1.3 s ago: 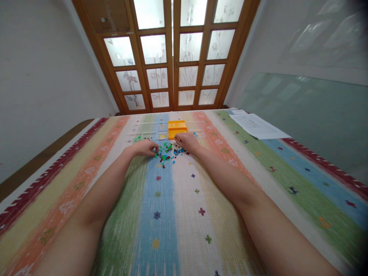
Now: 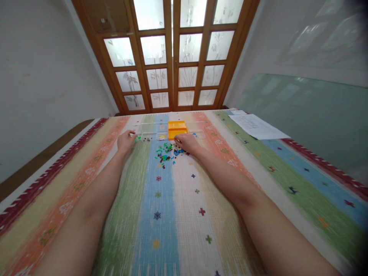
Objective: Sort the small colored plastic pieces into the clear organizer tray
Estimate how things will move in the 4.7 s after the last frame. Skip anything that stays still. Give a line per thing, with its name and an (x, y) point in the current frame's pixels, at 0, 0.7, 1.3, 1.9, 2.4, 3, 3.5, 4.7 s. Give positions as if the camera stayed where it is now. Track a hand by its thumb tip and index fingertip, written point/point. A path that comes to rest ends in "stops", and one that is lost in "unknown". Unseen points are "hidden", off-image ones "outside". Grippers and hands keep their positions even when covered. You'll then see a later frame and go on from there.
small green plastic piece: hidden hidden hidden hidden (165, 147) (163, 144) (136, 136) hidden
left hand: (136, 135)/(135, 135) (159, 151)/(161, 152) (159, 149)/(160, 148) (164, 152)/(166, 151) (163, 152)/(166, 152) (161, 148)/(162, 148) (136, 136)/(135, 136) (157, 156)/(159, 155)
right hand: (175, 140)/(176, 142) (172, 147)/(171, 147) (171, 151)/(169, 152) (173, 147)/(171, 148) (197, 125)/(196, 125) (197, 126)/(196, 126) (194, 127)/(194, 128) (192, 131)/(193, 132)

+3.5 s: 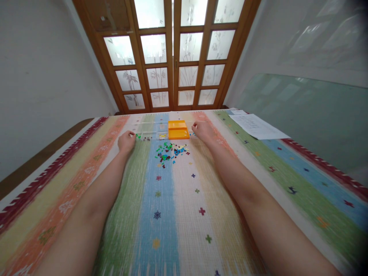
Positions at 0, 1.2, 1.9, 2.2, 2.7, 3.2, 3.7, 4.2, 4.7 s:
left hand: (136, 136)/(135, 136) (157, 155)/(159, 154) (155, 154)/(157, 154) (156, 151)/(157, 152) (145, 134)/(145, 133) (155, 142)/(155, 142) (160, 152)/(161, 153) (161, 152)/(161, 153) (159, 149)/(159, 149)
right hand: (194, 127)/(194, 128) (192, 130)/(193, 132) (192, 130)/(193, 132) (192, 130)/(193, 132) (190, 132)/(191, 133) (189, 132)/(190, 133) (185, 134)/(185, 135) (172, 149)/(172, 150) (167, 154)/(168, 155)

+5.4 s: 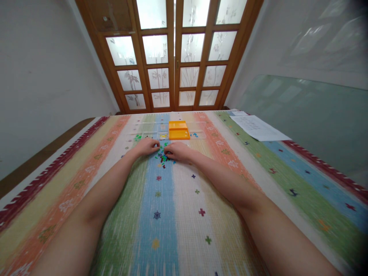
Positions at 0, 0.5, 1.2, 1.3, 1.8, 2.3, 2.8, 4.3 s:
small blue plastic piece: (166, 154) (175, 140) (196, 131) (195, 135) hidden hidden hidden hidden
small green plastic piece: hidden hidden (157, 147) (157, 147) (154, 143) (139, 134) hidden hidden
left hand: (159, 149)/(159, 149) (158, 150)/(158, 149) (157, 151)/(158, 150) (157, 151)/(158, 150) (155, 145)/(155, 144) (138, 135)/(137, 135) (137, 135)/(135, 134) (154, 157)/(155, 157)
right hand: (167, 155)/(167, 156) (176, 142)/(175, 143) (199, 128)/(198, 129) (198, 129)/(197, 130) (191, 132)/(191, 133) (187, 134)/(188, 136) stops

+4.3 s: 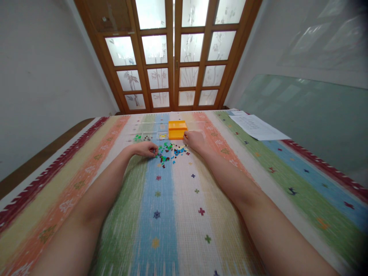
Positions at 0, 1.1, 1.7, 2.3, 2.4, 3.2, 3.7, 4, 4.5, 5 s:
small dark brown plastic piece: hidden hidden hidden (167, 160) (167, 159) (152, 139) (147, 136) hidden hidden hidden
left hand: (154, 156)/(155, 157) (142, 137)/(142, 137) (160, 167)/(164, 168) (161, 165)/(164, 166) (162, 163)/(165, 163) (153, 141)/(153, 140) (145, 138)/(146, 136) (145, 137)/(145, 136) (159, 148)/(160, 149) (158, 156)/(162, 156)

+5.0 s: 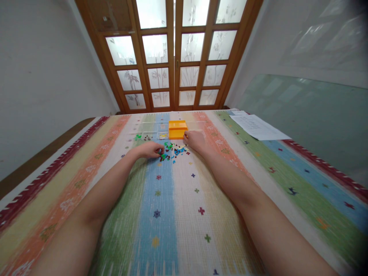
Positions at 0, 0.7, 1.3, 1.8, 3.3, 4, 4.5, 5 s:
left hand: (158, 156)/(162, 156) (159, 158)/(161, 157) (156, 155)/(159, 156) (156, 148)/(157, 148) (159, 148)/(158, 148) (158, 148)/(158, 148) (147, 137)/(147, 137) (136, 135)/(135, 135)

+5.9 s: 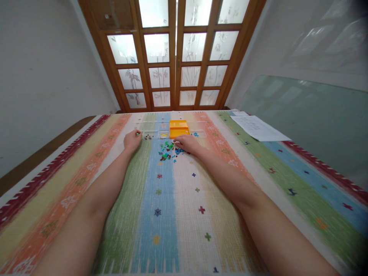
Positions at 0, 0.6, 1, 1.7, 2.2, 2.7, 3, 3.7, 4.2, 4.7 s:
small green plastic piece: hidden hidden hidden hidden hidden (161, 145) (160, 144) (142, 135) hidden hidden
left hand: (141, 134)/(141, 135) (144, 135)/(144, 136) (146, 136)/(146, 136) (151, 139)/(151, 139) (159, 146)/(161, 146) (160, 147)/(162, 146) (160, 147)/(161, 146) (145, 137)/(145, 136) (136, 134)/(136, 132) (153, 141)/(154, 140)
right hand: (176, 144)/(175, 143) (178, 142)/(177, 142) (176, 145)/(175, 145) (185, 133)/(185, 133) stops

